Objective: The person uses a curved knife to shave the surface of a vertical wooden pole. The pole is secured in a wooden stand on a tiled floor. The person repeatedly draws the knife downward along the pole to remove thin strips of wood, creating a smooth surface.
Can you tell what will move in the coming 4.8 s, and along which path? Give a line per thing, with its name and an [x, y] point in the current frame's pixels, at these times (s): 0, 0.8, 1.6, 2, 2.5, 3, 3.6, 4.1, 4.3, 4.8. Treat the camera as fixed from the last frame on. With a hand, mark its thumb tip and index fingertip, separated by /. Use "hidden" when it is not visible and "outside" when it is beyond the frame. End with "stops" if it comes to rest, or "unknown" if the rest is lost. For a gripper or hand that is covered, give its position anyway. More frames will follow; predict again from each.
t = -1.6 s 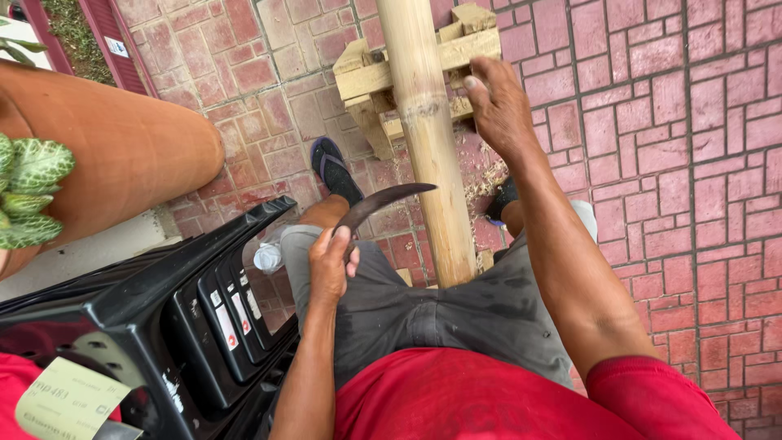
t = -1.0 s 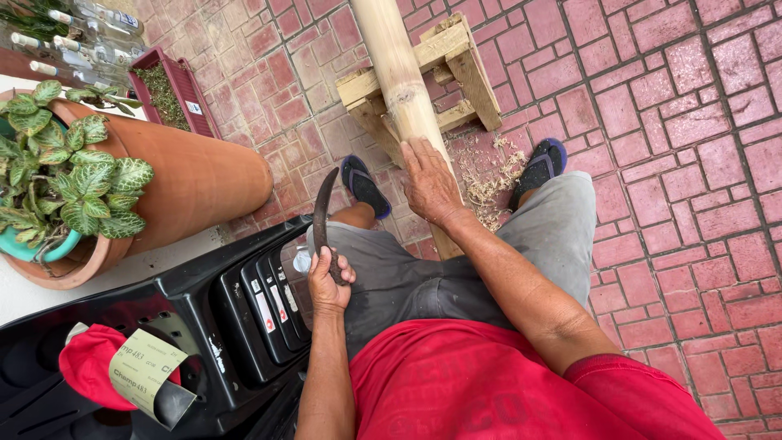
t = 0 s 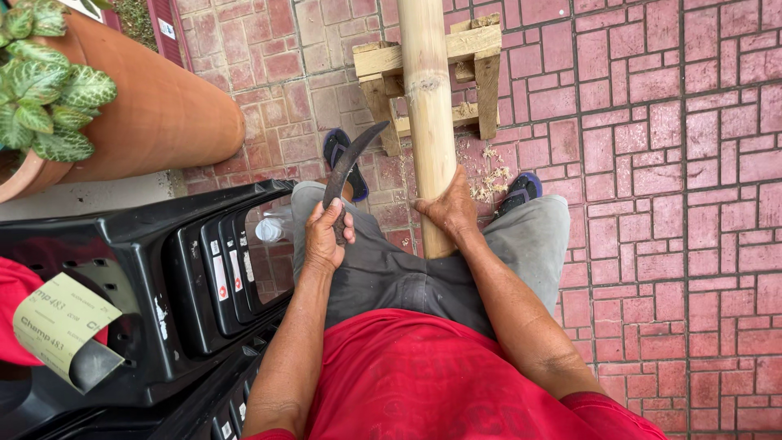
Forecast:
dark curved knife: [340, 169] [375, 71] [403, 56] [400, 76] [406, 71] [411, 60] [409, 81] [408, 73] [408, 58] [405, 52]
thick pale bamboo pole: [431, 120] [420, 106] stops
left hand: [335, 198]/[339, 205] [357, 96]/[364, 110] [389, 69]/[381, 80] [387, 64]/[382, 75] [392, 67]/[385, 78] [399, 68]/[388, 77] [397, 66]/[391, 74] [397, 73]/[387, 79] [396, 80]/[390, 90] [394, 71]/[388, 85]
right hand: [414, 205]/[452, 166] [408, 196]/[442, 152] [439, 54]/[452, 53] [430, 50]/[448, 47] [438, 58]/[457, 66] [446, 57]/[463, 63] [437, 60]/[455, 65] stops

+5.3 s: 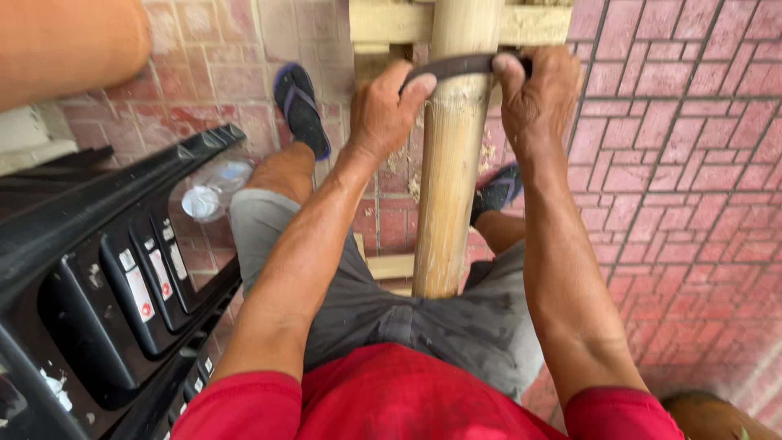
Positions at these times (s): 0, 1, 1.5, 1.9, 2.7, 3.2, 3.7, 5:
dark curved knife: [445, 66] [445, 77] [440, 71] [439, 67] [458, 69] [458, 75] [478, 47] [450, 136]
left hand: [424, 94]/[410, 100] [423, 108]/[418, 111] [423, 87]/[415, 84] [421, 73]/[416, 79] [444, 66]/[434, 64] [442, 94]/[426, 97] [456, 91]/[438, 87] [441, 121]/[431, 115]
right hand: [495, 76]/[515, 85] [495, 86]/[513, 85] [485, 64]/[517, 68] [494, 55]/[521, 55] [510, 42]/[529, 43] [505, 87]/[521, 89] [522, 76]/[530, 76] [496, 101]/[519, 114]

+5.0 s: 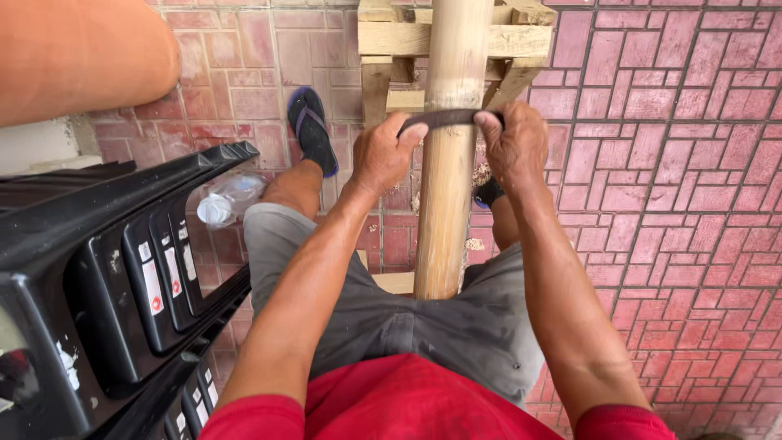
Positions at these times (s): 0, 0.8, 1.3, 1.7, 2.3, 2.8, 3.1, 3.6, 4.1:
dark curved knife: [436, 119] [433, 109] [439, 101] [434, 148] [445, 137] [431, 243] [435, 216] [440, 172] [446, 125]
left hand: [427, 100]/[418, 97] [422, 97]/[413, 105] [430, 111]/[417, 113] [423, 153]/[412, 156] [432, 149]/[420, 149] [421, 250]/[410, 245] [424, 225]/[415, 220] [446, 85]/[428, 92] [446, 137]/[428, 125]
right hand: [478, 87]/[499, 101] [475, 85]/[499, 91] [482, 100]/[505, 100] [473, 142]/[495, 142] [483, 140]/[504, 138] [468, 245]/[484, 242] [471, 217]/[488, 207] unknown

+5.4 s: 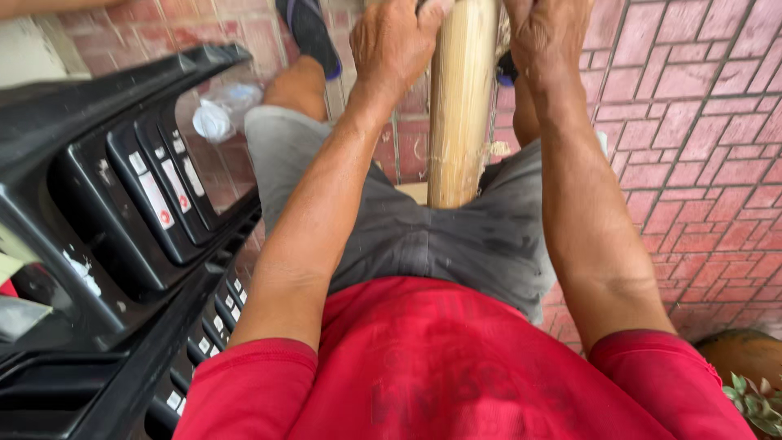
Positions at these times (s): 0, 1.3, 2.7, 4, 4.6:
dark curved knife: hidden outside [437, 15] [421, 23] [423, 28]
left hand: [442, 15]/[424, 12] outside [418, 33]/[402, 36] [402, 49]/[388, 55] [404, 57]/[391, 63]
right hand: [509, 11]/outside outside [480, 19]/[506, 11] [470, 7]/outside outside

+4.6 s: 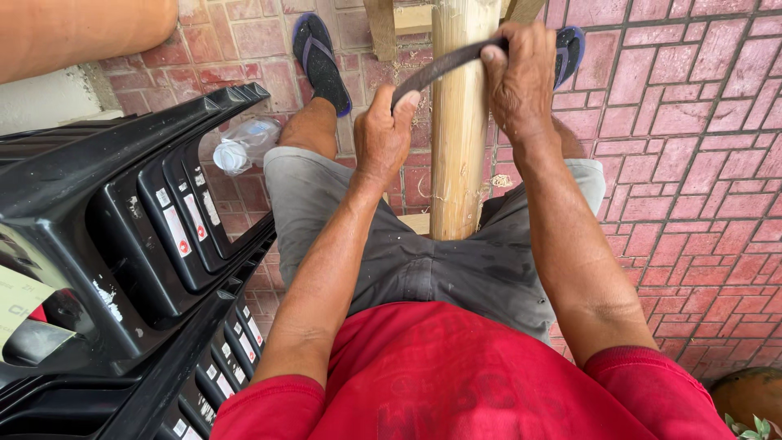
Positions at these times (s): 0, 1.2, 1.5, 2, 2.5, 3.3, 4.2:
dark curved knife: [433, 70] [433, 78] [434, 70] [435, 36] [435, 145] [437, 124] [436, 154]
left hand: [414, 95]/[402, 99] [417, 79]/[407, 77] [415, 76]/[405, 74] [415, 68]/[404, 70] [412, 171]/[403, 168] [417, 152]/[405, 150] [416, 173]/[406, 170]
right hand: [485, 46]/[498, 33] [492, 10]/outside [497, 2]/outside [491, 2]/outside [490, 125]/[502, 120] [492, 103]/[506, 95] [494, 130]/[500, 127]

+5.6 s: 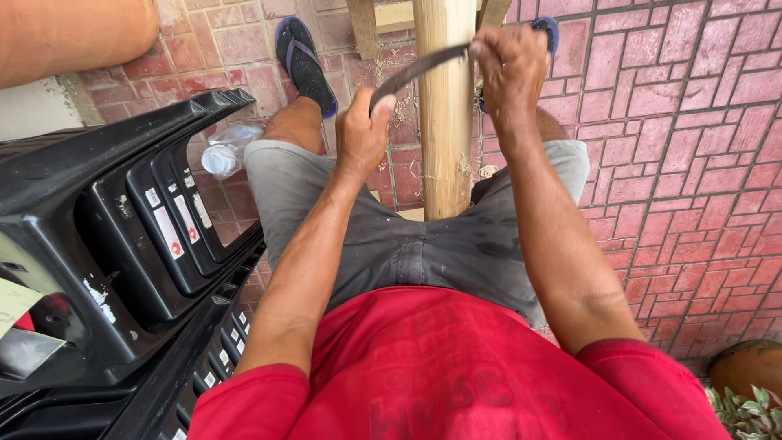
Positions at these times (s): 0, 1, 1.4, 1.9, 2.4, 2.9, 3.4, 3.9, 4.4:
dark curved knife: [406, 75] [410, 95] [408, 111] [412, 117] [419, 155] [376, 173] [328, 168] [324, 155] [318, 146]
thick pale bamboo pole: [445, 81] [445, 81] [445, 81] [445, 81] [445, 81] [445, 81] [445, 81] [446, 55] [434, 58]
left hand: [390, 105]/[379, 109] [391, 128]/[383, 127] [389, 135]/[383, 136] [394, 136]/[382, 139] [401, 161]/[391, 157] [352, 200]/[350, 206] [320, 208]/[322, 217] [319, 193]/[322, 202] [313, 189]/[314, 199]
right hand: [474, 53]/[479, 48] [475, 82]/[482, 80] [473, 91]/[477, 85] [471, 85]/[472, 77] [475, 115]/[477, 106] [482, 57]/[485, 48] [428, 31]/outside [420, 61]/[485, 4] [406, 146]/[468, 96]

